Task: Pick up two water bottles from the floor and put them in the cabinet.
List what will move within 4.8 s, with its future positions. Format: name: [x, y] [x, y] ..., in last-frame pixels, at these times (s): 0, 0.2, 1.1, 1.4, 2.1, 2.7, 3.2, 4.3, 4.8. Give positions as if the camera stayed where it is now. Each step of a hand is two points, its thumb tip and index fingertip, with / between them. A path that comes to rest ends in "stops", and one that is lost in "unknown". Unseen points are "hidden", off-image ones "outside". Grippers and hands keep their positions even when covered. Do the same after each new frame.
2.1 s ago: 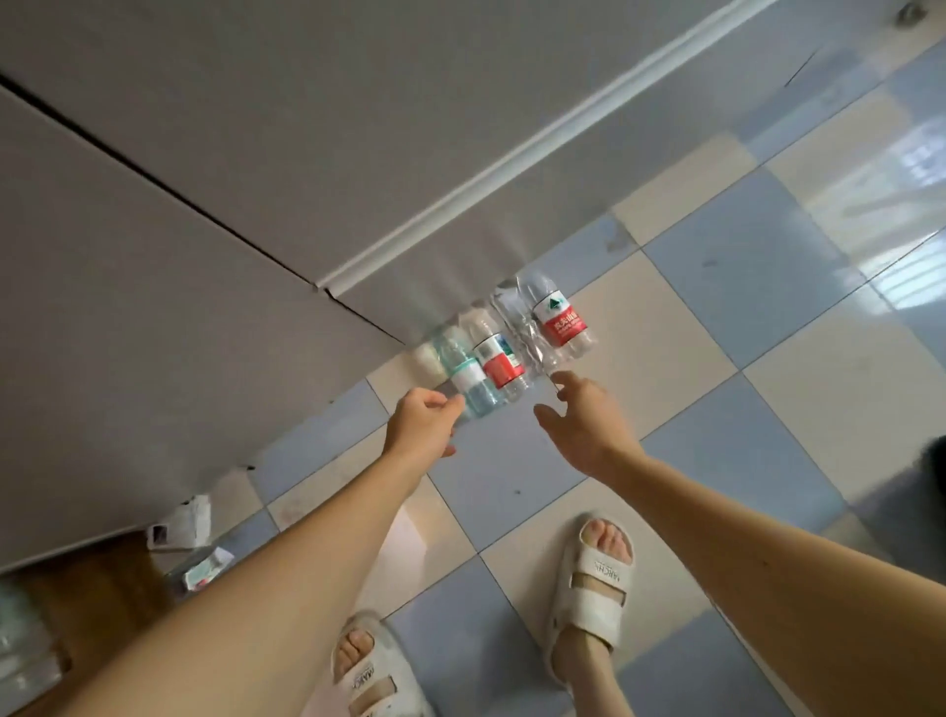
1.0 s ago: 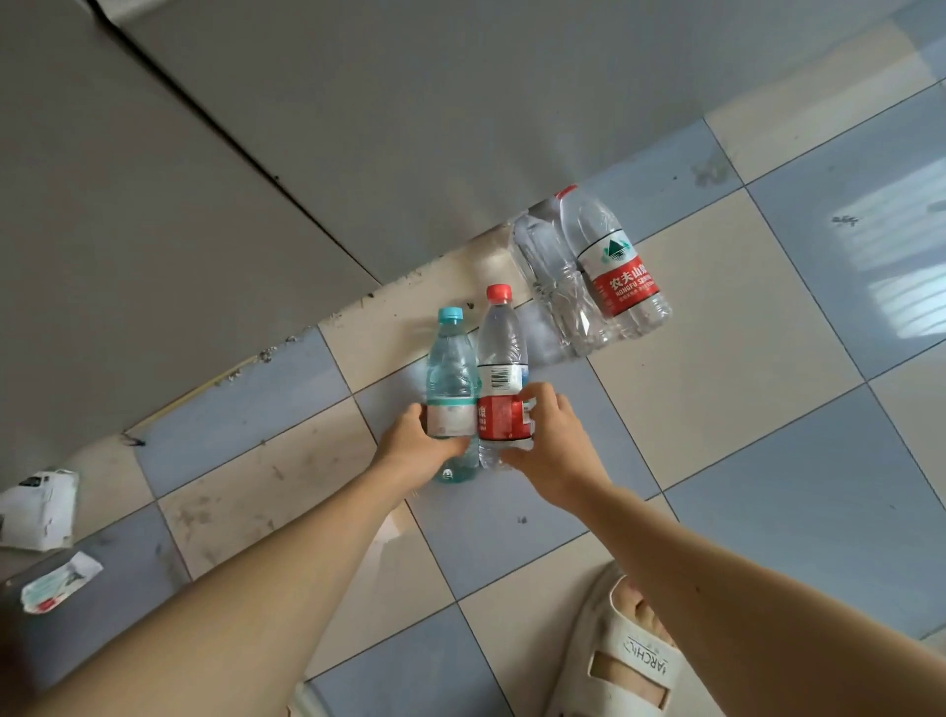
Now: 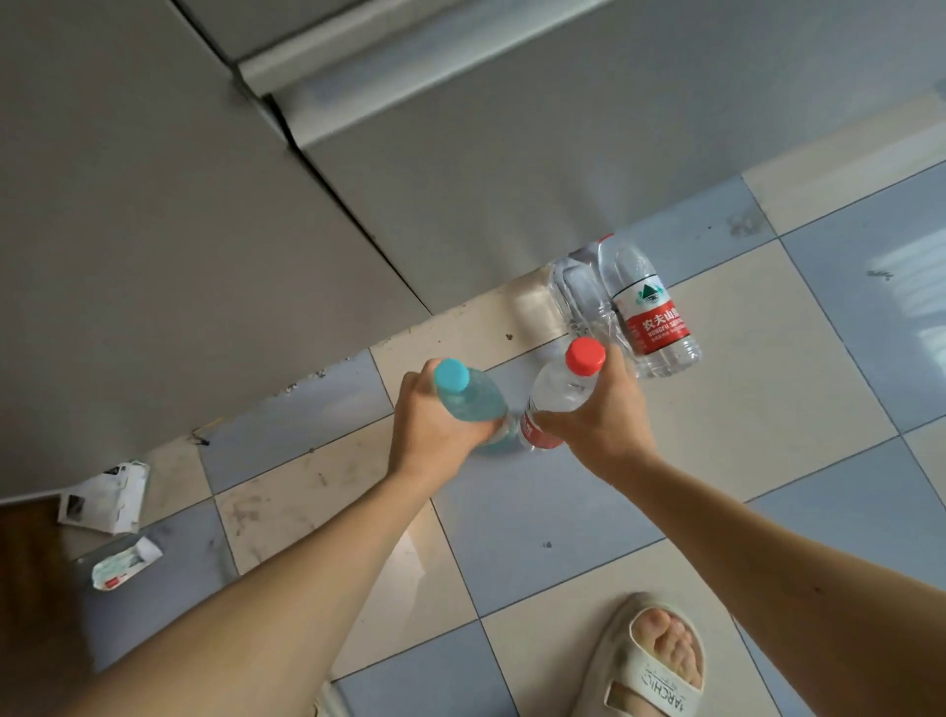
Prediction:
teal water bottle with teal cap: [476, 402] [466, 389] [466, 418] [455, 448] hidden hidden hidden hidden hidden
red-capped water bottle with red label: [562, 396] [560, 373] [566, 399] [636, 380] hidden hidden hidden hidden hidden
left hand: [506, 421]/[466, 381] [494, 416]/[461, 373] [500, 439]/[457, 405] [529, 476]/[446, 417] unknown
right hand: [536, 416]/[573, 362] [533, 405]/[563, 348] [535, 431]/[562, 371] [575, 448]/[613, 333] unknown

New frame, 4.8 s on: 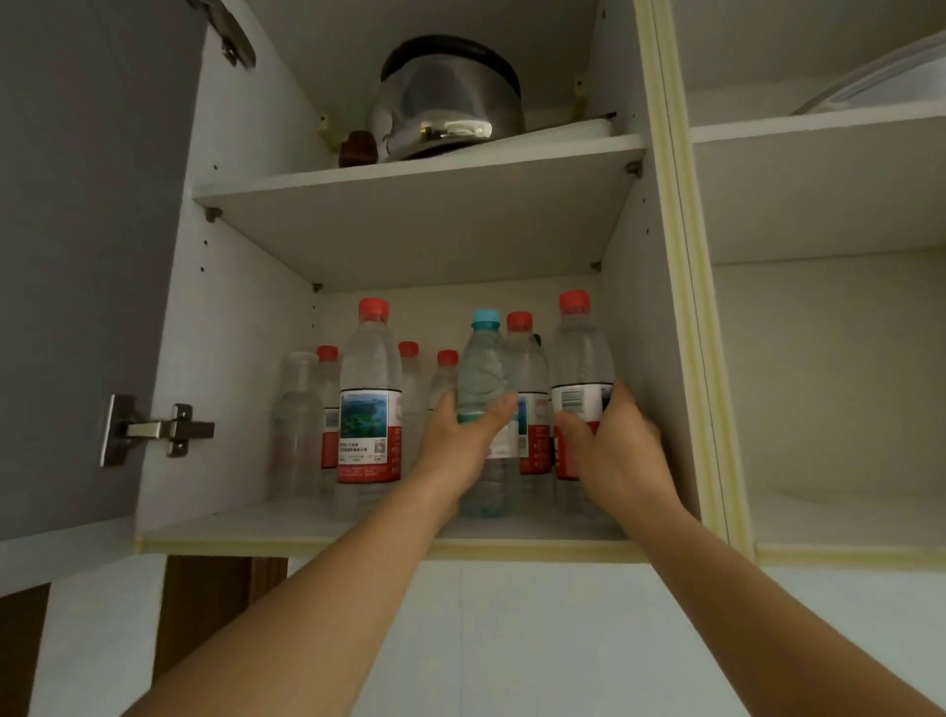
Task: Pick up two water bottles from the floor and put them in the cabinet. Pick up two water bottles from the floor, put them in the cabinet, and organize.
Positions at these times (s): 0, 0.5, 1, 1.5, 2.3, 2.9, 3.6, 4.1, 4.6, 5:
left hand: [512, 391]/[488, 384] [494, 429]/[447, 379] outside unknown
right hand: [560, 406]/[583, 385] [562, 449]/[583, 393] outside unknown

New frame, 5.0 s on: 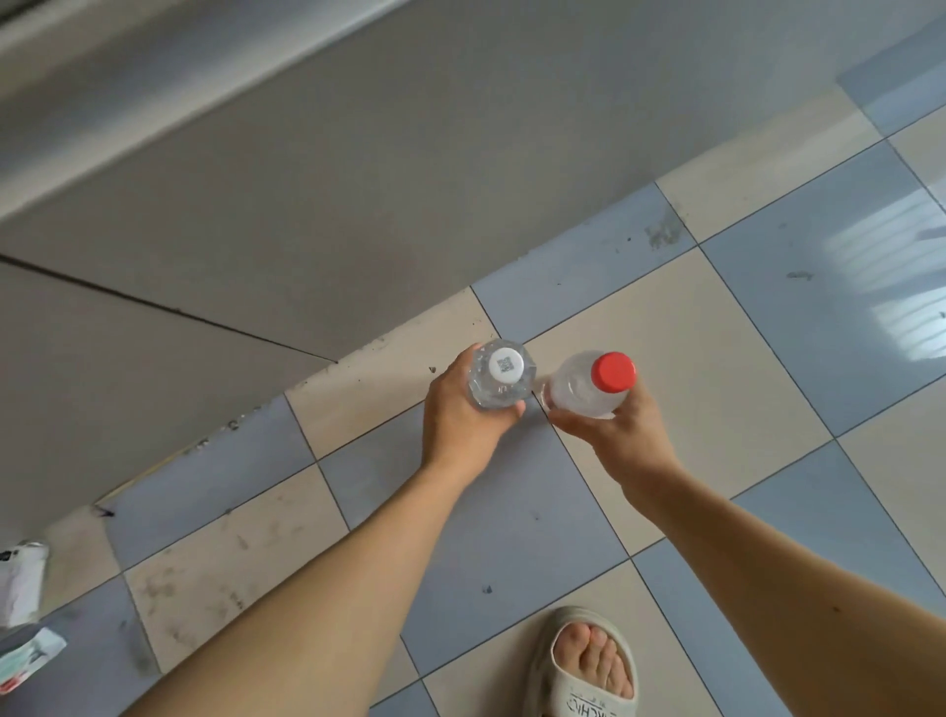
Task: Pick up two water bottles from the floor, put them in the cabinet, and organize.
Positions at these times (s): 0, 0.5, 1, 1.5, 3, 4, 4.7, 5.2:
clear unlabeled bottle with white cap: [501, 375] [347, 397] hidden hidden hidden hidden hidden hidden
red-capped water bottle with red label: [587, 386] [593, 455] hidden hidden hidden hidden hidden hidden
left hand: [520, 405]/[511, 363] [427, 463]/[378, 365] unknown
right hand: [550, 417]/[576, 370] [501, 524]/[567, 385] unknown

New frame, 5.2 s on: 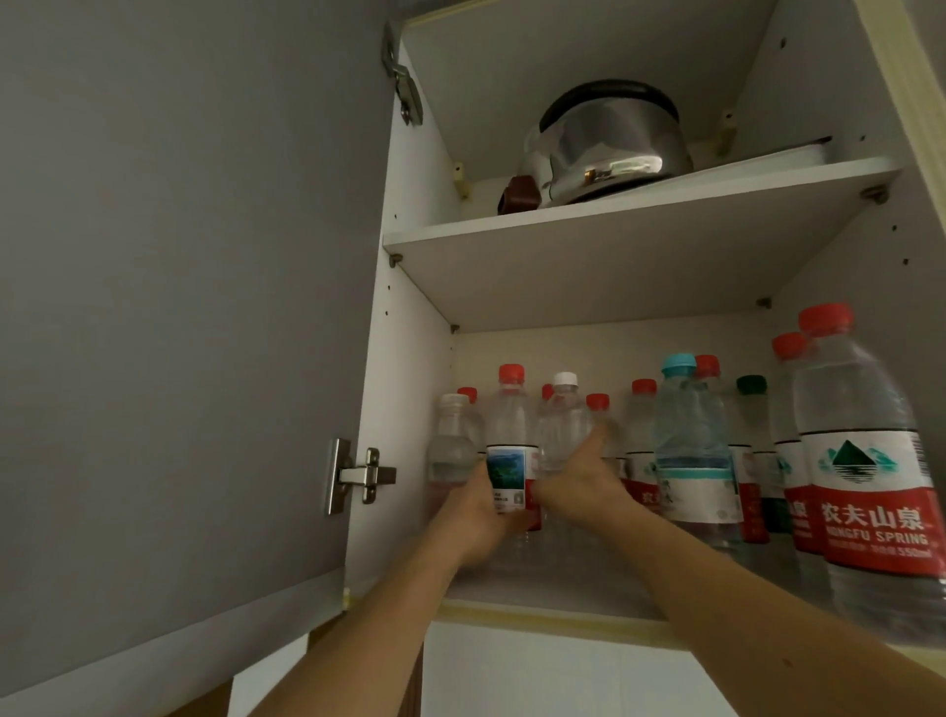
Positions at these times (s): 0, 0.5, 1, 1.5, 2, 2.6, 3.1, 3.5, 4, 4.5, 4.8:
teal water bottle with teal cap: [693, 466] [693, 466] [693, 466] [693, 466] [693, 466] [693, 466] [693, 466] [693, 466] [693, 466] [702, 469] [666, 465]
clear unlabeled bottle with white cap: [565, 458] [581, 460] [582, 452] [583, 456] [583, 458] [559, 469] [546, 468] [544, 466] [585, 452] stops
red-capped water bottle with red label: [862, 473] [862, 473] [862, 473] [862, 473] [862, 473] [862, 473] [862, 473] [862, 473] [862, 473] [868, 463] [844, 461]
red-capped bottle with landscape picture label: [511, 461] [515, 465] [515, 465] [515, 465] [515, 465] [497, 465] [491, 463] [491, 464] [505, 455] stops
clear wide-neck bottle: [451, 466] [451, 466] [458, 475] [449, 477] [452, 486] [445, 465] stops
left hand: [541, 511]/[526, 463] [450, 394]/[446, 370] [461, 419]/[477, 395] [454, 403]/[465, 389] [496, 414]/[484, 368] [510, 507]/[478, 450] [500, 505]/[470, 451] [496, 498]/[470, 450] [507, 451]/[480, 423] [755, 501]/[657, 405] [703, 505]/[639, 410]
right hand: [528, 489]/[599, 414] [523, 486]/[608, 399] [526, 488]/[599, 400] [526, 491]/[598, 402] [532, 494]/[599, 402] [527, 505]/[569, 405] [529, 519]/[568, 400] [524, 518]/[566, 401] [612, 479]/[607, 428] [832, 516]/[917, 400] [796, 521]/[880, 416]

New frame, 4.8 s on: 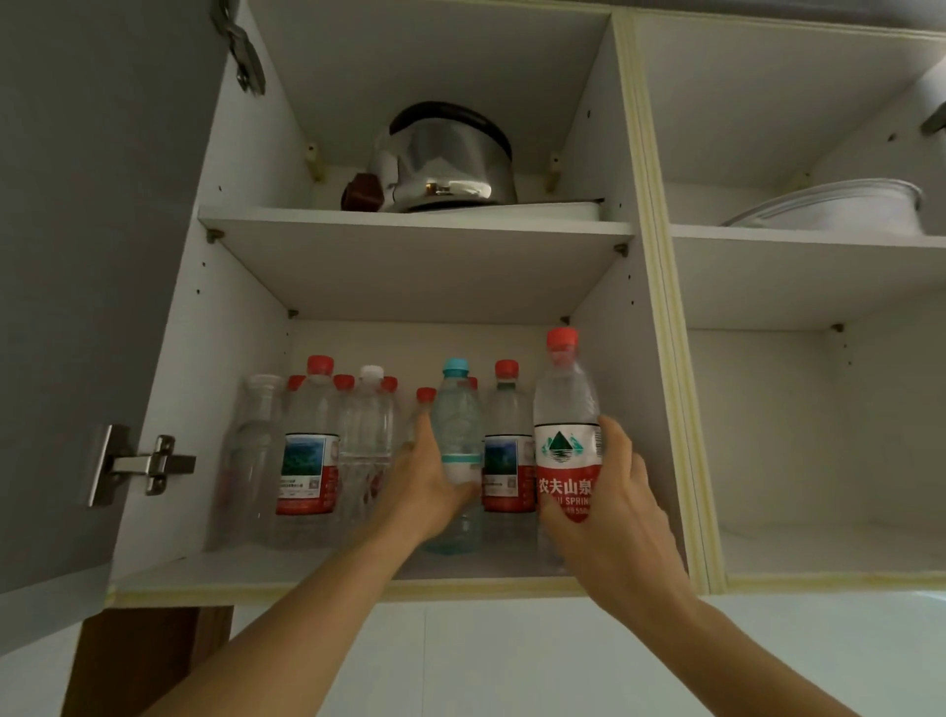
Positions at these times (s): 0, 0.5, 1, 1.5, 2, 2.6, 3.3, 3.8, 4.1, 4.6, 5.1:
teal water bottle with teal cap: [457, 451] [416, 451] [411, 456] [413, 452] [422, 462] stops
red-capped water bottle with red label: [554, 446] [554, 446] [554, 446] [554, 446] [569, 446] [592, 439] [586, 444] [581, 443] [580, 444] stops
red-capped water bottle with red label: [568, 446] [467, 451] stops
red-capped bottle with landscape picture label: [508, 451] [508, 451] [508, 451] [508, 451] [508, 451] [519, 453] [530, 452] [536, 455] [533, 450] [529, 452] [521, 449]
left hand: [487, 483]/[449, 404] [452, 484]/[411, 410] [422, 539]/[425, 401] [437, 529]/[423, 407] [501, 399]/[478, 339] [536, 368]/[529, 365] [544, 369]/[534, 357] [541, 509]/[549, 390] [550, 512]/[537, 391] [542, 512]/[540, 404] [419, 532]/[439, 407]
right hand: [536, 492]/[596, 414] [439, 503]/[487, 419] [450, 530]/[455, 396] [481, 506]/[456, 405] [544, 489]/[598, 410] [567, 490]/[630, 418] [559, 504]/[614, 426] [568, 528]/[562, 404] [596, 515]/[556, 412] [581, 505]/[563, 414] [536, 513]/[514, 417]

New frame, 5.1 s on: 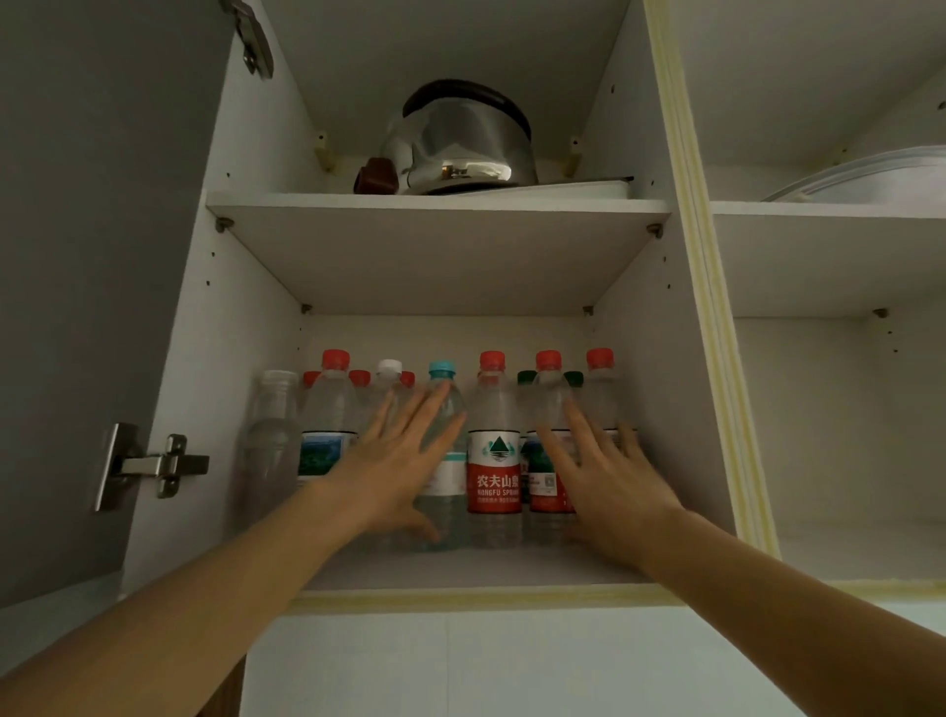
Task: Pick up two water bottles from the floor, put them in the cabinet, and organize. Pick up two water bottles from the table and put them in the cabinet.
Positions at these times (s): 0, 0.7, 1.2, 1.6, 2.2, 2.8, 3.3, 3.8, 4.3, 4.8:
left hand: [442, 534]/[460, 402] [498, 494]/[484, 380] [644, 599]/[636, 641] outside outside outside outside outside outside outside
right hand: [566, 514]/[540, 412] [561, 486]/[571, 423] outside outside outside outside outside outside outside outside

